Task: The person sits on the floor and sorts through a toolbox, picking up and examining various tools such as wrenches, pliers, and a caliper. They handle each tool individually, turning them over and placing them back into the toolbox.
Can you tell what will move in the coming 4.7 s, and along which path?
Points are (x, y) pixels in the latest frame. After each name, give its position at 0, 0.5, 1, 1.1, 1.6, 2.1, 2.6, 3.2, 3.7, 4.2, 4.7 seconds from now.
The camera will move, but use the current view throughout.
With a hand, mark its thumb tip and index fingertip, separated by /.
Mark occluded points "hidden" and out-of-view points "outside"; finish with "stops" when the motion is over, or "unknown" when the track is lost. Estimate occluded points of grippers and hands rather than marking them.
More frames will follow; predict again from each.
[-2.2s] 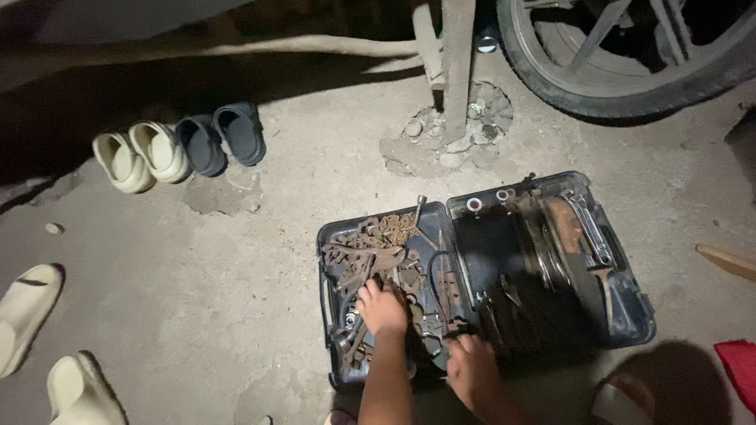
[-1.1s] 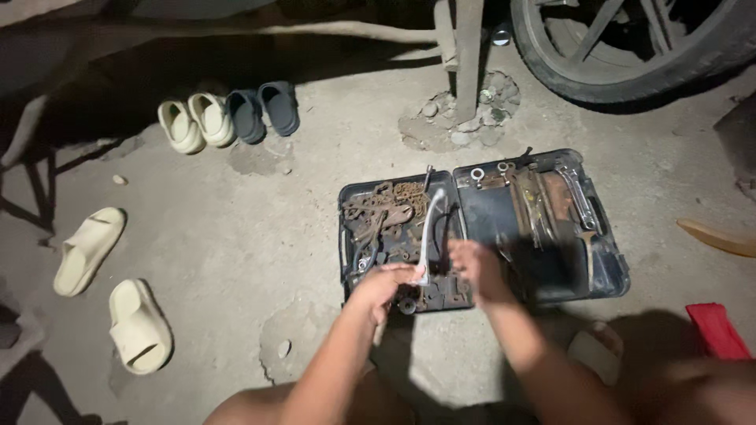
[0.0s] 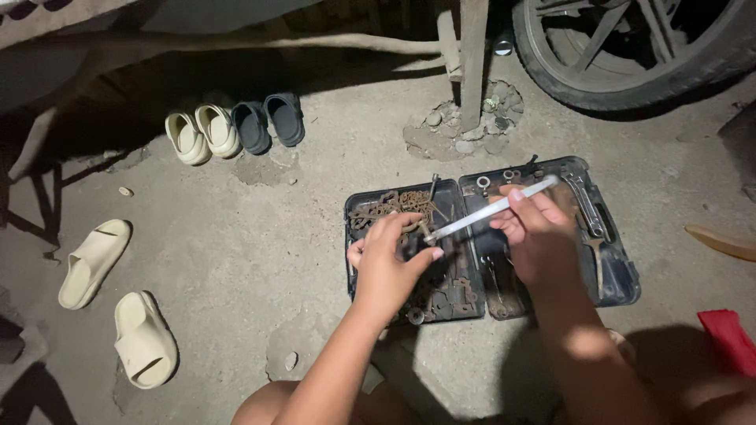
silver metal brake lever: (488, 211) (492, 210) (504, 208) (485, 215) (459, 233) (462, 211) (451, 216) (437, 218) (442, 211) (442, 212) (455, 214)
left hand: (439, 257)/(416, 220) (448, 247)/(429, 216) (449, 246)/(430, 226) (435, 233)/(427, 230) (409, 213)/(412, 234) (407, 211)/(417, 222) (412, 212)/(410, 209) (399, 211)/(410, 198) (370, 198)/(393, 192) (383, 194)/(408, 198) (430, 228)/(415, 207)
right hand: (513, 202)/(501, 193) (530, 193)/(511, 191) (534, 189)/(513, 190) (536, 195)/(517, 197) (504, 226)/(503, 242) (510, 221)/(506, 240) (486, 239)/(477, 248) (460, 247)/(460, 251) (474, 232)/(484, 235) (477, 235)/(490, 235) (482, 238)/(493, 234)

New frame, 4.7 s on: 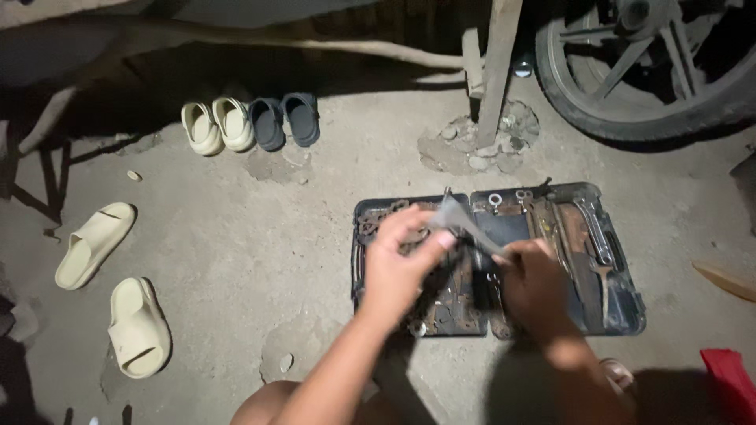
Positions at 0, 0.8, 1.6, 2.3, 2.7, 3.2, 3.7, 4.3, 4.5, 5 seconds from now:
silver metal brake lever: (472, 230) (479, 239) (479, 245) (481, 243) (481, 241) (483, 242) (479, 238) (472, 231) stops
left hand: (448, 243)/(435, 220) (466, 265)/(453, 226) (440, 248)/(439, 240) (434, 235)/(444, 241) (437, 236)/(445, 240) (435, 237)/(438, 236) (438, 238)/(433, 234) (434, 233)/(428, 232) (434, 234)/(422, 232) (428, 230)/(434, 238)
right hand: (497, 256)/(507, 253) (480, 262)/(482, 259) (494, 252)/(501, 242) (491, 255)/(494, 246) (492, 253)/(496, 244) (494, 253)/(499, 244) (484, 256)/(489, 247) (481, 255)/(481, 246) (480, 255)/(478, 247) (483, 253)/(486, 241)

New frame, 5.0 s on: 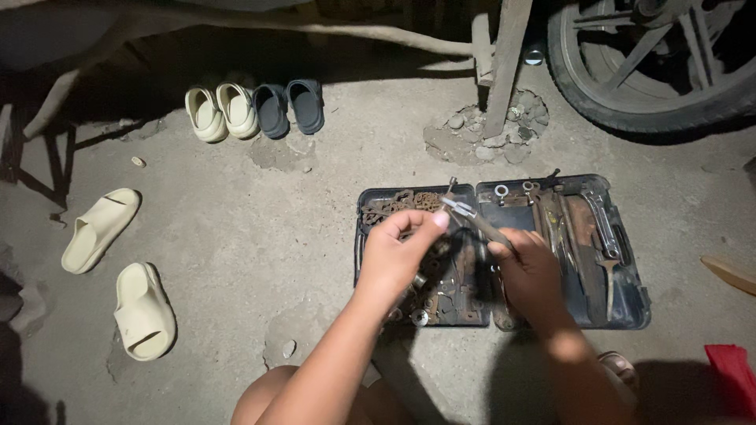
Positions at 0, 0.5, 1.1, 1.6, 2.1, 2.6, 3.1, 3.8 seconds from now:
left hand: (436, 220)/(441, 228) (438, 221)/(446, 224) (435, 221)/(450, 230) (427, 213)/(436, 223) (443, 221)/(441, 219) (415, 206)/(449, 221) (428, 217)/(442, 215) (444, 216)/(451, 219)
right hand: (492, 245)/(494, 233) (494, 244)/(498, 233) (500, 247)/(505, 234) (500, 245)/(506, 231) (499, 248)/(502, 236) (499, 248)/(502, 237) (504, 243)/(513, 235) (503, 250)/(506, 240)

